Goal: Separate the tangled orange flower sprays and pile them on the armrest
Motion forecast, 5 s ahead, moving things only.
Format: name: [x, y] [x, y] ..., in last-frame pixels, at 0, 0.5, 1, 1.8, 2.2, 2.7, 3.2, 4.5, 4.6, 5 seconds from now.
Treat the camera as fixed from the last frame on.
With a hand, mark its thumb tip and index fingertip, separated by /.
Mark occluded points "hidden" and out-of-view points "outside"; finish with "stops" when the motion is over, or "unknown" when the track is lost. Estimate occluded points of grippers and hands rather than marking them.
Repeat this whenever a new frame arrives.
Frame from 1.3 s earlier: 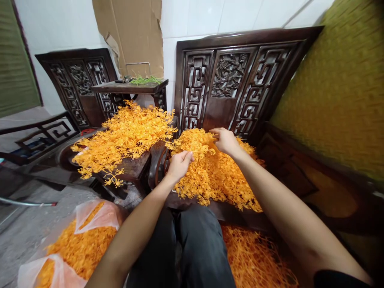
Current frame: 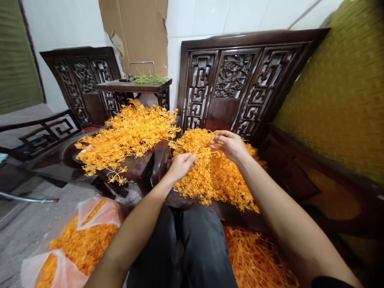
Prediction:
orange flower spray: [203, 150] [205, 147] [202, 143] [200, 142] [209, 158] [210, 152] [221, 165] [215, 173] [213, 171] [207, 166]
right hand: [212, 137]/[215, 134] [215, 162]/[217, 158] [215, 168]/[217, 168] [212, 149]/[210, 145] [220, 168]/[221, 165] [252, 216]/[250, 213] [231, 192]/[231, 186] [238, 174]/[238, 168] [233, 159]/[233, 155] [221, 141]/[223, 145]

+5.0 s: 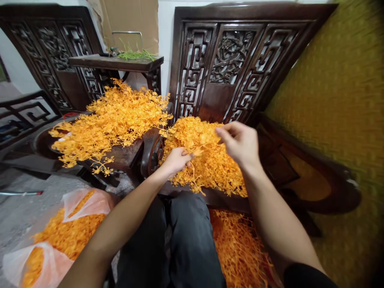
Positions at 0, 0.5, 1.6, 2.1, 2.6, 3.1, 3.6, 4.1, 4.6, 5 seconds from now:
orange flower spray: [199, 156] [199, 157] [208, 176] [205, 171] [198, 165] [195, 164] [191, 162] [192, 161] stops
left hand: [197, 154]/[189, 157] [190, 158]/[182, 161] [204, 172]/[194, 170] [202, 168]/[188, 172] [191, 160]/[180, 162] [188, 159]/[177, 163] [189, 155]/[177, 159] [189, 153]/[180, 157] [191, 155]/[181, 158] [199, 156]/[186, 158]
right hand: [215, 130]/[216, 134] [221, 135]/[219, 129] [205, 161]/[201, 146] [226, 154]/[224, 157] [218, 142]/[211, 146] [229, 138]/[221, 135] [238, 178]/[227, 167] [205, 181]/[211, 192] [209, 163]/[210, 148] [208, 163]/[209, 142]

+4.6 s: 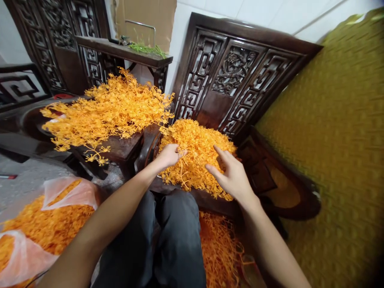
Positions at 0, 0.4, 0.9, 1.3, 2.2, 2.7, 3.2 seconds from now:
orange flower spray: [190, 160] [192, 161] [195, 156] [194, 157] [184, 156] [194, 152] [196, 151]
left hand: [188, 154]/[178, 155] [196, 155]/[183, 157] [205, 161]/[196, 156] [201, 156]/[196, 161] [188, 146]/[184, 150] [201, 150]/[197, 155] [186, 145]/[182, 150]
right hand: [205, 163]/[208, 149] [205, 163]/[207, 144] [199, 156]/[200, 158] [202, 151]/[201, 156] [191, 174]/[196, 186] [202, 160]/[200, 164] [219, 141]/[213, 135]

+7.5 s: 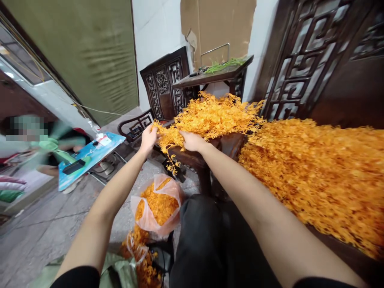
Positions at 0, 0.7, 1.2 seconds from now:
right hand: [184, 142]/[179, 130] [176, 141]/[178, 135] [179, 140]/[183, 131]

